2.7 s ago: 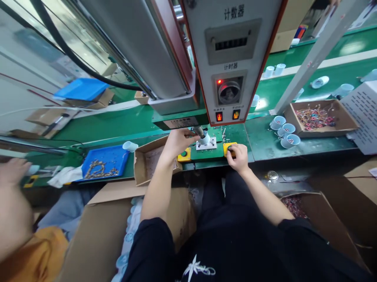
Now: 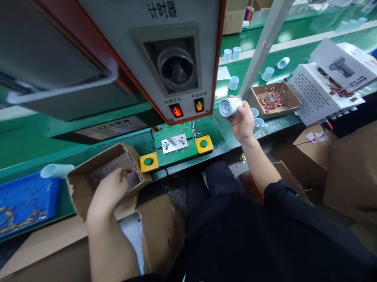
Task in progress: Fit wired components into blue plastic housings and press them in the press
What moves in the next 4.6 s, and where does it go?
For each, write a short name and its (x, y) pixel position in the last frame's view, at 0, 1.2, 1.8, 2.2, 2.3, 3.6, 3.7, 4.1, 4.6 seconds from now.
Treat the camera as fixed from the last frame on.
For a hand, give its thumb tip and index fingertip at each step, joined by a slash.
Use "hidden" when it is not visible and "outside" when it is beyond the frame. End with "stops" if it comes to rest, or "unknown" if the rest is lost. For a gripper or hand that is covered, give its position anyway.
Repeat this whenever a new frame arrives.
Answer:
left hand: (124, 173)/(130, 174) (116, 175)/(121, 171) (146, 162)/(152, 161) (147, 161)/(151, 160) (147, 155)/(151, 153) (166, 135)/(163, 136) (166, 134)/(164, 135) (165, 136)/(161, 139) (149, 159)/(153, 158)
right hand: (231, 106)/(224, 102) (157, 143)/(161, 127) (202, 151)/(202, 149) (201, 147)/(201, 144) (200, 149)/(201, 143) (200, 149)/(200, 143) (200, 149)/(200, 143) (201, 148)/(198, 142) (203, 150)/(199, 143)

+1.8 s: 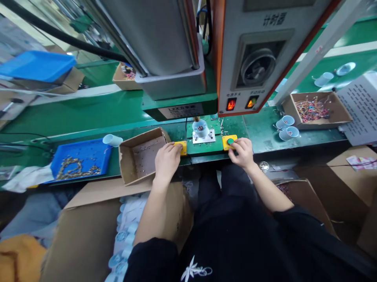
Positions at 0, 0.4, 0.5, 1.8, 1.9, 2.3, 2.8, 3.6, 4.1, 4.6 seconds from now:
light blue plastic housing: (200, 129) (200, 129) (200, 129) (200, 129) (200, 129) (200, 129) (200, 129) (200, 129) (200, 121) hidden
left hand: (180, 147)/(183, 148) (181, 147)/(182, 147) (182, 142)/(184, 141) (203, 127)/(199, 128) (203, 126)/(200, 127) (201, 128)/(198, 130) (184, 146)/(185, 145) (167, 159)/(168, 155) (165, 157)/(167, 158) (167, 155)/(165, 158)
right hand: (229, 149)/(229, 147) (228, 146)/(229, 143) (227, 147)/(229, 142) (227, 147)/(229, 141) (227, 147)/(229, 141) (228, 147)/(226, 140) (230, 148)/(227, 141) (230, 148)/(229, 141) (199, 126)/(201, 112) (246, 109)/(254, 94)

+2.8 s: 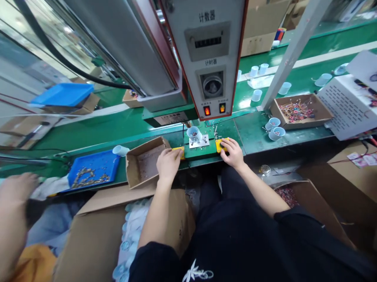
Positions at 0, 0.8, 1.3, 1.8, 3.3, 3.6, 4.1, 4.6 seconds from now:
light blue plastic housing: (194, 135) (194, 135) (194, 127) hidden hidden hidden hidden hidden
light blue plastic housing: (273, 124) (273, 124) (273, 124) (273, 124) (196, 133) stops
left hand: (181, 149)/(183, 150) (167, 163)/(169, 160) (165, 162)/(167, 163) (167, 159)/(165, 162) (167, 154)/(170, 153) (173, 155)/(177, 153) (185, 141)/(188, 142) (193, 132)/(190, 133)
right hand: (223, 150)/(220, 144) (223, 149)/(221, 143) (193, 131)/(194, 119) (235, 115)/(241, 101) (196, 144)/(202, 129) (223, 147)/(222, 146) (224, 148)/(222, 146) (226, 148)/(222, 147)

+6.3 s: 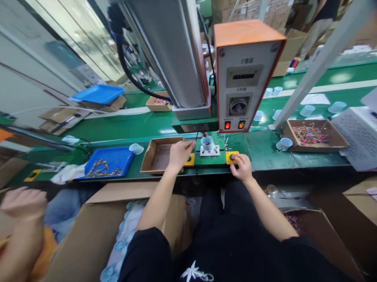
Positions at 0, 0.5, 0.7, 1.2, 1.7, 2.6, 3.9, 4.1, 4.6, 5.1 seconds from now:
light blue plastic housing: (284, 144) (284, 144) (284, 144) (284, 144) (259, 144) (210, 143) (207, 145) stops
left hand: (194, 143)/(196, 144) (177, 155)/(179, 153) (177, 163)/(181, 163) (176, 164)/(181, 165) (177, 164)/(180, 165) (178, 159)/(179, 160) (182, 156)/(184, 157) (188, 160)/(190, 161) (200, 144)/(200, 145) (206, 142)/(201, 143)
right hand: (232, 162)/(230, 159) (232, 162)/(230, 158) (231, 159)/(231, 158) (209, 131)/(212, 122) (258, 131)/(269, 128) (203, 147)/(212, 134) (215, 155)/(219, 142) (231, 157)/(230, 157) stops

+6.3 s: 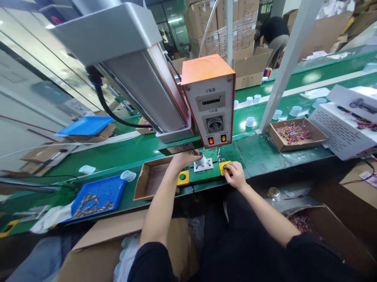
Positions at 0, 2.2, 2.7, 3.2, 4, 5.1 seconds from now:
light blue plastic housing: hidden hidden hidden hidden (180, 222) (201, 220)
small wired component: hidden hidden hidden hidden (159, 257) (193, 234)
left hand: (201, 155)/(198, 155) (150, 244)/(152, 241) outside outside (161, 261)/(161, 250) (198, 234)/(195, 227)

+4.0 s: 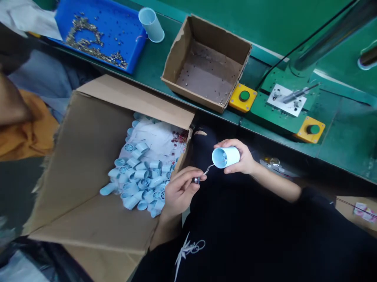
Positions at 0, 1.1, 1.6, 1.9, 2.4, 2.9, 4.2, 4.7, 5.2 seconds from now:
light blue plastic housing: (226, 157) (249, 170) (247, 169) (246, 168) (249, 167) (247, 165) hidden hidden hidden
small wired component: (197, 179) (245, 185) (251, 185) (259, 188) (251, 179) hidden hidden hidden hidden
left hand: (199, 183)/(202, 175) (250, 189)/(251, 181) (251, 189)/(253, 181) (257, 190)/(264, 185) (250, 181)/(253, 174) (247, 168)/(248, 166) (171, 156)/(173, 155) (146, 165)/(150, 163) (152, 172)/(155, 172)
right hand: (224, 176)/(221, 146) (238, 168)/(247, 161) (239, 169)/(242, 163) (241, 168)/(245, 161) (242, 171)/(241, 162) (236, 168)/(238, 158) unknown

